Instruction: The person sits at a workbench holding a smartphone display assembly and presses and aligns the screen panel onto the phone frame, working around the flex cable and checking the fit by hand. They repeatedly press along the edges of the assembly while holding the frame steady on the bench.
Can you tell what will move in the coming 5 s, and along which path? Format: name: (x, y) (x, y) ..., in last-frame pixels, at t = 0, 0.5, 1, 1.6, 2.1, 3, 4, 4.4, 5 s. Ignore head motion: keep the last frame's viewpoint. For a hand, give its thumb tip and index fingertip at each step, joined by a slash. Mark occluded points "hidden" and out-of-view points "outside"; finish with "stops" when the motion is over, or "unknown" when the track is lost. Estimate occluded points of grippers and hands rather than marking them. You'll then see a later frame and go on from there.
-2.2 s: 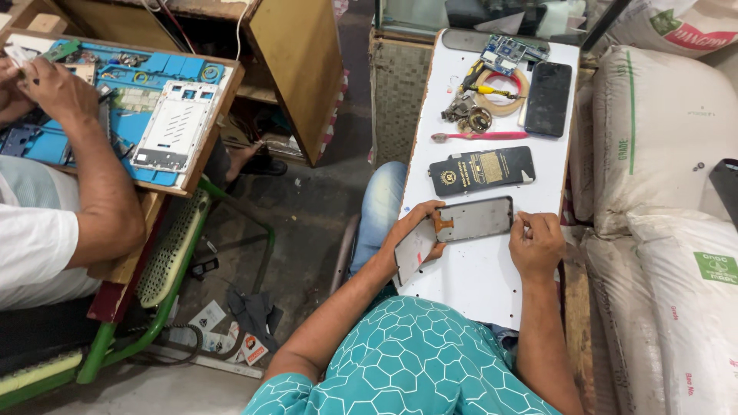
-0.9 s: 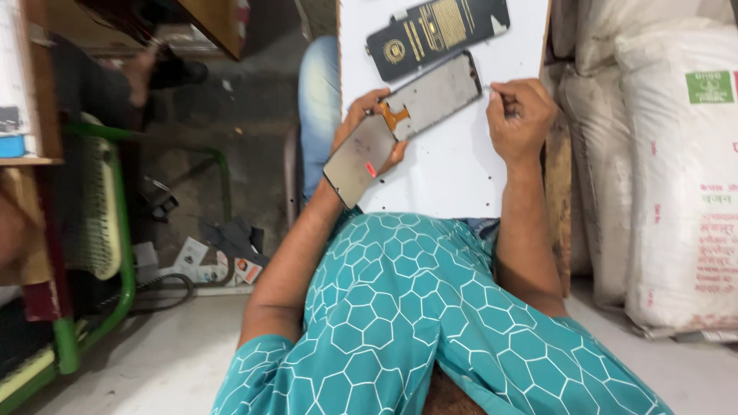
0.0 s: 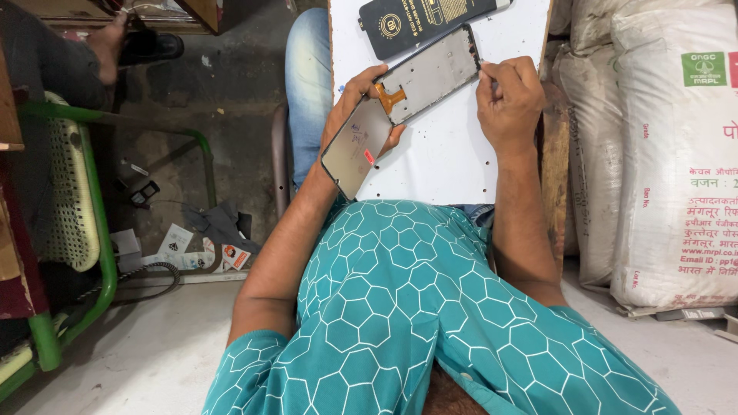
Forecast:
opened phone frame with attached display panel: (400, 100) (400, 100) (401, 102) (400, 98) (396, 89) stops
metal tweezers: (490, 74) (489, 90) (494, 86) (490, 72) (488, 67) (491, 51) (488, 70) stops
right hand: (482, 72)/(483, 67) (484, 86)/(485, 82) (488, 79)/(489, 75) (486, 66)/(487, 63) (479, 59)/(480, 50) (476, 56)/(478, 49) (484, 65)/(482, 59) stops

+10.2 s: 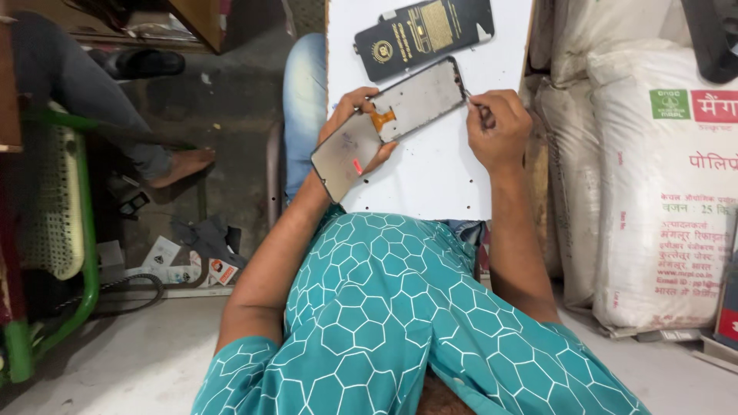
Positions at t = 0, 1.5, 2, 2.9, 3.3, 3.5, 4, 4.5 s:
metal tweezers: (479, 108) (478, 110) (475, 109) (493, 106) (487, 105) stops
left hand: (393, 145)/(371, 98) (394, 146)/(375, 110) (394, 147)/(374, 96) (393, 149)/(371, 99) (393, 148)/(369, 95) (391, 149)/(370, 99) (394, 153)/(375, 121) (398, 155)/(376, 118)
right hand: (473, 105)/(475, 100) (475, 102)/(473, 100) (468, 103)/(469, 102) (487, 103)/(489, 101) (481, 103)/(481, 99) (478, 103)/(484, 91) (475, 103)/(477, 99) (477, 104)/(480, 99)

